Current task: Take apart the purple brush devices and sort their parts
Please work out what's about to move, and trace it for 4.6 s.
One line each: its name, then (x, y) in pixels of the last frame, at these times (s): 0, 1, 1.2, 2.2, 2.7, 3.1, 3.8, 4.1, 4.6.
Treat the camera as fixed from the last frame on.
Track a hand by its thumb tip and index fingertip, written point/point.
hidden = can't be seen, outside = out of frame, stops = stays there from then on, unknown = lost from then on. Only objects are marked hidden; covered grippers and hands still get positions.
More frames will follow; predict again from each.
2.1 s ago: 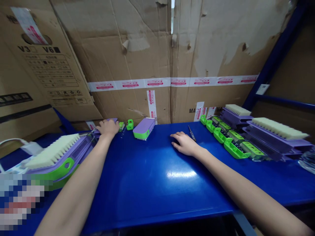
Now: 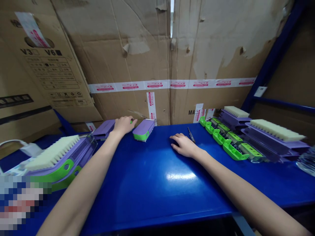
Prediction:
purple brush body with white bristles: (145, 128) (155, 128) (159, 130) (161, 134) (162, 135) (161, 134) (159, 134) stops
clear plastic cap: (153, 122) (163, 124) (168, 128) (172, 134) (172, 135) (177, 135) (177, 135) (175, 132) (175, 132)
white roller with green ends: hidden (162, 124) (167, 128) hidden hidden (172, 133) (169, 134) stops
slim metal pry tool: (191, 135) (191, 135) (191, 135) hidden hidden hidden hidden hidden (189, 125)
green U-shaped end cap: (141, 137) hidden hidden (146, 129) hidden hidden hidden hidden hidden
left hand: (137, 120)/(133, 121) (154, 136)/(153, 126) (156, 139)/(158, 130) (154, 139)/(163, 131) (156, 142)/(161, 126) (156, 141)/(160, 126) (158, 139)/(156, 130) stops
right hand: (172, 144)/(169, 138) (172, 144)/(169, 138) (173, 142)/(171, 130) (176, 138)/(167, 126) (179, 139)/(167, 125) (177, 141)/(173, 123) (177, 137)/(179, 125) (186, 133)/(187, 126) (193, 126)/(191, 124)

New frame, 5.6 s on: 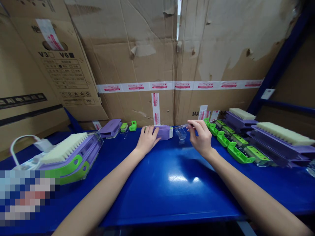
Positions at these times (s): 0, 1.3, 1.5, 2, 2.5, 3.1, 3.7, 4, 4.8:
purple brush body with white bristles: (161, 133) (158, 132) (158, 132) (158, 132) (155, 133) stops
white roller with green ends: (171, 132) (171, 132) (171, 132) (170, 132) (171, 128) (177, 123) (181, 131) (181, 133) hidden
slim metal pry tool: (187, 125) (177, 132) (177, 131) (176, 133) (186, 123) (192, 134) hidden hidden hidden
left hand: (160, 137)/(158, 128) (170, 132)/(171, 127) (170, 132)/(171, 127) (170, 132)/(171, 127) (173, 130)/(172, 126) (178, 125)/(179, 121) (178, 132)/(183, 128) (180, 134)/(185, 131) (184, 137)/(185, 139)
right hand: (191, 127)/(186, 122) (180, 137)/(174, 135) (180, 136)/(175, 133) (179, 138)/(175, 128) (189, 130)/(187, 121) (195, 138)/(193, 132) (185, 137)/(184, 127) (182, 139)/(183, 126) (180, 144)/(181, 123)

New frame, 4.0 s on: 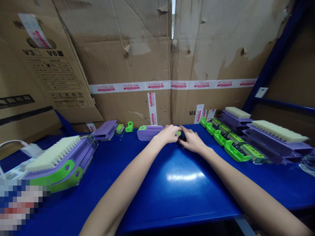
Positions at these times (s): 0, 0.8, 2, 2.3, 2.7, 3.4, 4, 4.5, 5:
purple brush body with white bristles: (151, 133) (151, 133) (161, 127) stops
clear plastic cap: (181, 136) (183, 138) (178, 140) (170, 145) (169, 142) (139, 140) hidden hidden hidden
white roller with green ends: (178, 133) hidden (177, 138) (169, 143) (158, 142) (140, 139) hidden hidden hidden
green U-shaped end cap: (143, 128) (143, 128) (153, 125) stops
left hand: (177, 134)/(183, 131) (182, 137)/(183, 139) (153, 133)/(153, 123) (150, 133)/(146, 125) (175, 143)/(166, 137) (142, 138)/(142, 134) (118, 132)/(113, 131) (118, 138)/(115, 135) unknown
right hand: (179, 139)/(180, 126) (178, 144)/(178, 123) (175, 144)/(176, 126) (168, 152)/(166, 131) (176, 135)/(174, 125) (184, 133)/(179, 126) (183, 134)/(178, 127) stops

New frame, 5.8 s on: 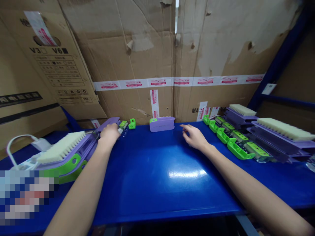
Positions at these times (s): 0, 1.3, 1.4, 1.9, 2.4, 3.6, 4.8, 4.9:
purple brush body with white bristles: (162, 124) (167, 124) (167, 124) (176, 132) (171, 133) (169, 133) (173, 132) (173, 132)
green U-shaped end cap: (153, 121) (157, 125) (157, 127) (166, 136) hidden hidden (143, 129) (145, 129)
left hand: (119, 133)/(117, 130) (156, 130)/(157, 122) (156, 131)/(157, 123) (161, 139)/(166, 133) (165, 142)/(165, 125) (163, 140)/(165, 124) (159, 137)/(158, 133) (161, 138)/(159, 134)
right hand: (184, 132)/(179, 126) (183, 132)/(179, 124) (181, 131)/(179, 122) (177, 136)/(181, 121) (176, 140)/(176, 121) (177, 137)/(173, 121) (177, 139)/(180, 122) (177, 139)/(180, 122)

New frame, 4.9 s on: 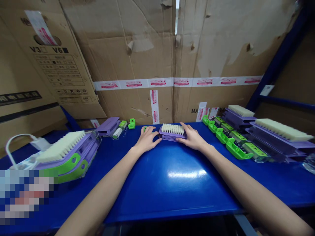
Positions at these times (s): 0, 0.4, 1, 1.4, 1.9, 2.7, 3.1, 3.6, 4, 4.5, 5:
purple brush body with white bristles: (172, 132) (173, 132) (176, 129) (175, 130) (177, 126) stops
flat green plastic plate: hidden hidden (160, 124) (164, 124) (169, 131) (177, 136) (176, 135) (175, 133) (175, 133) (174, 133) (171, 136)
metal coil spring: hidden hidden hidden hidden (158, 128) (167, 133) (166, 134) (152, 134) stops
left hand: (161, 138)/(159, 134) (156, 131)/(156, 131) (141, 117)/(140, 120) (141, 117)/(140, 120) (150, 118)/(147, 124) (165, 138)/(165, 133) (165, 135)/(164, 136) (163, 135)/(160, 139) (162, 139)/(160, 131) (162, 138)/(159, 130) (172, 145)/(173, 132)
right hand: (176, 139)/(179, 122) (177, 138)/(180, 122) (179, 135)/(185, 121) (180, 129)/(182, 126) (172, 141)/(171, 132) (174, 131)/(173, 129) (172, 135)/(173, 125) (173, 138)/(171, 125) (173, 138)/(172, 125) (172, 138)/(172, 125) (169, 141)/(168, 129)

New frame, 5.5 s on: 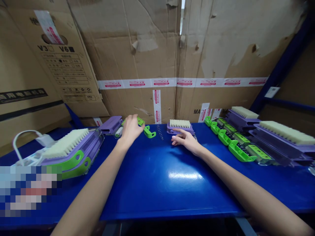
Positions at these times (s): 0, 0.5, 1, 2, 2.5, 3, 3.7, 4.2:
green U-shaped end cap: (149, 132) (149, 132) (149, 132) (149, 132) (149, 133) (145, 130) (132, 131) (132, 130)
flat green plastic plate: (140, 122) hidden hidden hidden (118, 130) (118, 130) hidden hidden
left hand: (143, 124)/(138, 116) (126, 131)/(123, 128) (123, 132)/(124, 129) (121, 131)/(124, 127) (149, 136)/(149, 129) (151, 133)/(147, 135) (131, 137)/(133, 133) (131, 135)/(133, 131)

